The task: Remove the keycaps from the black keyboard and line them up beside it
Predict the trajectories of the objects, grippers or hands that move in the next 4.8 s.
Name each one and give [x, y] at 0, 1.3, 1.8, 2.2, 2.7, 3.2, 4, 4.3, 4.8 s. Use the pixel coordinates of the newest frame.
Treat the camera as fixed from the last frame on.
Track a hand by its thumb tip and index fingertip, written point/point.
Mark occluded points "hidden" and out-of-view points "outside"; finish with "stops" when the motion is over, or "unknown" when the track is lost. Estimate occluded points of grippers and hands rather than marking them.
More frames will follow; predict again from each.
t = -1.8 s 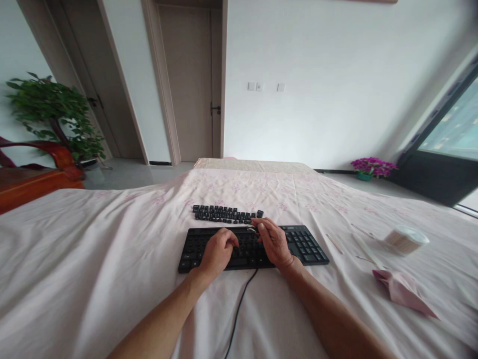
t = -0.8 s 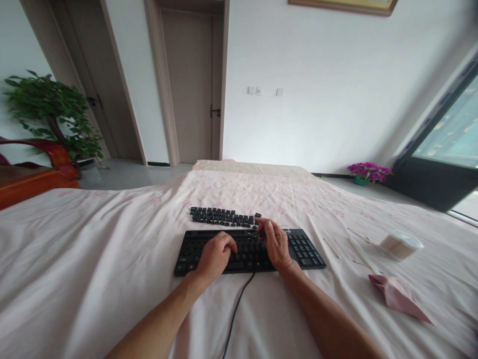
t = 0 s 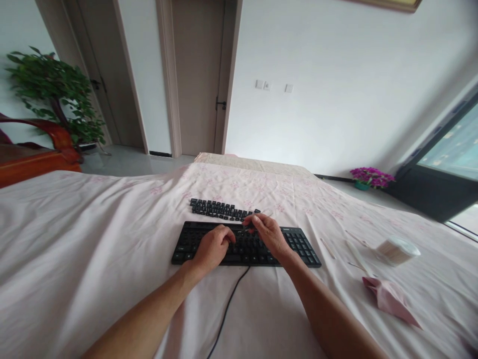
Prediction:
wire keycap puller: [246, 230] [253, 237] [248, 236] [241, 228] [250, 205] [250, 205] [249, 204] [252, 222] [253, 231]
black keycap: hidden [247, 242] [242, 236] [239, 233] [243, 205] [237, 207] [236, 206] hidden hidden
left hand: [224, 240]/[234, 242] [243, 246]/[244, 242] [238, 238]/[244, 229] [238, 235]/[236, 218] [234, 236]/[239, 222] [233, 237]/[242, 228] [234, 237]/[242, 231] [234, 237]/[242, 233] [240, 242]/[246, 237]
right hand: [253, 216]/[246, 221] [251, 230]/[244, 242] [248, 236]/[241, 235] [241, 231]/[240, 234] [246, 206]/[245, 205] [242, 205]/[240, 205] [246, 192]/[242, 204] [252, 213]/[247, 214] [250, 229]/[249, 237]

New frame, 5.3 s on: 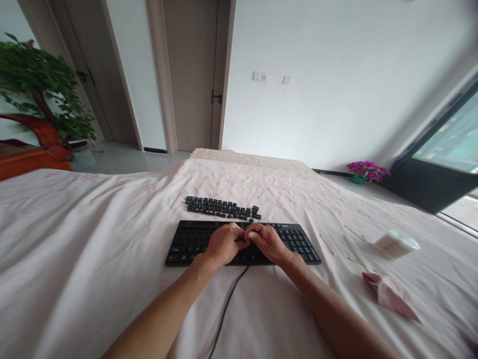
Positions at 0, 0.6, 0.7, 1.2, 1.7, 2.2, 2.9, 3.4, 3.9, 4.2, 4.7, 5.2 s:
wire keycap puller: [252, 234] [253, 234] [251, 235] [249, 246] [245, 219] hidden hidden [259, 221] [261, 231] [260, 232] [261, 236] [258, 236]
black keycap: hidden [247, 235] [245, 236] [243, 231] [241, 226] [241, 202] [239, 205] hidden hidden hidden hidden hidden
left hand: [246, 243]/[248, 242] [246, 237]/[249, 232] [244, 237]/[247, 226] [242, 236]/[243, 223] [237, 234]/[236, 214] [237, 238]/[246, 233] [238, 238]/[246, 235] [238, 238]/[246, 236] [243, 243]/[250, 238] [247, 244]/[251, 242] [257, 243]/[254, 243] [250, 240]/[255, 230]
right hand: [247, 232]/[246, 241] [254, 231]/[247, 237] [251, 233]/[244, 234] [245, 235]/[235, 228] [248, 226]/[247, 225] [244, 202]/[245, 202] [243, 199]/[245, 203] [258, 209]/[253, 210] [260, 226]/[255, 233] [257, 232]/[253, 239] [261, 232]/[256, 241] [264, 231]/[255, 231]

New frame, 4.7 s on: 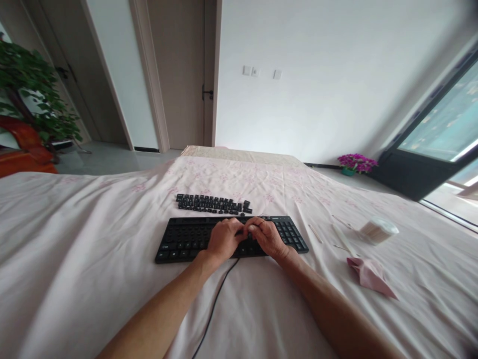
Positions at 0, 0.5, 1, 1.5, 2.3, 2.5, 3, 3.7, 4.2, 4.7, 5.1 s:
wire keycap puller: [249, 228] [246, 228] [243, 222] hidden hidden hidden [254, 215] [254, 226] [254, 233] [250, 225] [247, 218]
black keycap: hidden [243, 228] [240, 225] [239, 197] [236, 201] [235, 201] hidden hidden hidden hidden hidden
black keycap: hidden hidden hidden hidden hidden hidden hidden hidden [250, 235] [247, 223] [244, 224]
left hand: [247, 235]/[244, 236] [241, 233]/[245, 223] [239, 230]/[237, 209] [237, 230]/[242, 221] [235, 230]/[244, 226] [236, 230]/[244, 227] [237, 231]/[244, 222] [244, 236]/[253, 230] [252, 239]/[252, 234] [244, 232]/[248, 217] [243, 228]/[238, 208]
right hand: [249, 225]/[245, 233] [252, 224]/[243, 224] [244, 225]/[241, 224] [243, 197]/[244, 197] [239, 198]/[240, 198] [240, 189]/[240, 196] [254, 208]/[253, 209] [253, 222]/[252, 228] [258, 226]/[253, 232] [255, 222]/[246, 220] [249, 220]/[248, 222]

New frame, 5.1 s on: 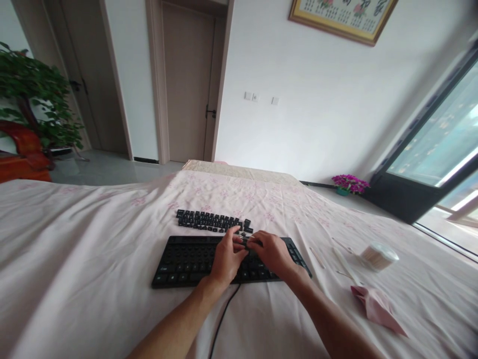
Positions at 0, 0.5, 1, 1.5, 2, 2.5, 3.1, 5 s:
wire keycap puller: [249, 239] [251, 230] [252, 222] [253, 215] [254, 215] [255, 223] [237, 240] [178, 254]
black keycap: [246, 245] [243, 220] [241, 220] [242, 221] [242, 221] hidden hidden hidden
left hand: [245, 250]/[240, 228] [242, 255]/[251, 250] [243, 255]/[251, 252] [243, 255]/[251, 253] [243, 256]/[251, 254] [246, 240]/[251, 236] [175, 245]/[181, 242] [169, 265]/[169, 269]
right hand: [251, 241]/[251, 244] [245, 215]/[245, 217] [243, 217]/[243, 218] [250, 218]/[251, 218] [250, 223]/[251, 220] [256, 212]/[251, 224] [239, 227]/[233, 225] [163, 263]/[166, 266]

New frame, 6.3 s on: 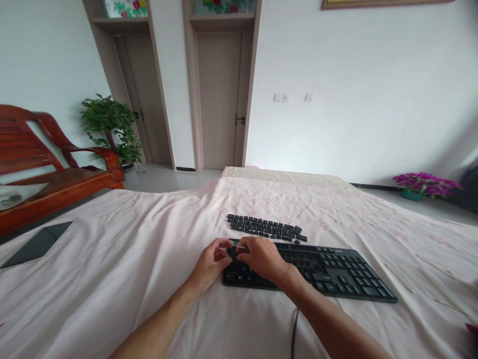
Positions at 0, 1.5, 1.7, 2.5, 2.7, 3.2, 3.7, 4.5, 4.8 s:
wire keycap puller: [235, 242] hidden [248, 206] [247, 249] [248, 247] [251, 252] [250, 255] [250, 244] [252, 243]
black keycap: [232, 252] [231, 213] stops
left hand: [234, 257]/[232, 245] [226, 244]/[227, 240] [226, 246]/[228, 242] [242, 262]/[243, 266] [241, 265]/[241, 268] [246, 270]/[242, 272] [242, 265]/[247, 252] [243, 263]/[245, 245] [226, 275]/[239, 251]
right hand: [241, 256]/[239, 253] [238, 203]/[237, 208] [242, 206]/[238, 213] [244, 249]/[240, 260] [242, 251]/[239, 263] [244, 258]/[243, 271] [251, 253]/[244, 257] [247, 254]/[247, 257] [250, 252]/[249, 255]

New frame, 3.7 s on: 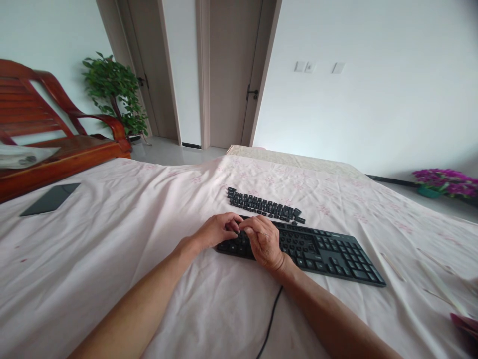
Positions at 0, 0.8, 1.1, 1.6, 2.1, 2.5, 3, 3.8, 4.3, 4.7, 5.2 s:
wire keycap puller: [244, 228] [246, 219] [248, 219] [254, 212] hidden hidden hidden [250, 225] [250, 223] [254, 228] [249, 232]
black keycap: [240, 229] [240, 226] [243, 226] [246, 221] [244, 188] [240, 189] stops
left hand: [236, 237]/[242, 226] [238, 236]/[242, 219] [220, 244]/[235, 224] [227, 227]/[232, 221] [226, 216]/[229, 214] [226, 216]/[230, 215] [226, 216]/[230, 216] [240, 228]/[245, 230] [243, 242]/[243, 244] [244, 242]/[243, 244] [243, 237]/[248, 231]
right hand: [245, 226]/[239, 230] [242, 228]/[242, 230] [246, 227]/[245, 229] [248, 221]/[247, 224] [248, 188]/[247, 189] [243, 188]/[242, 189] [241, 184]/[243, 188] [250, 220]/[244, 226] [244, 227]/[242, 238] [246, 229]/[244, 241] [253, 227]/[246, 233]

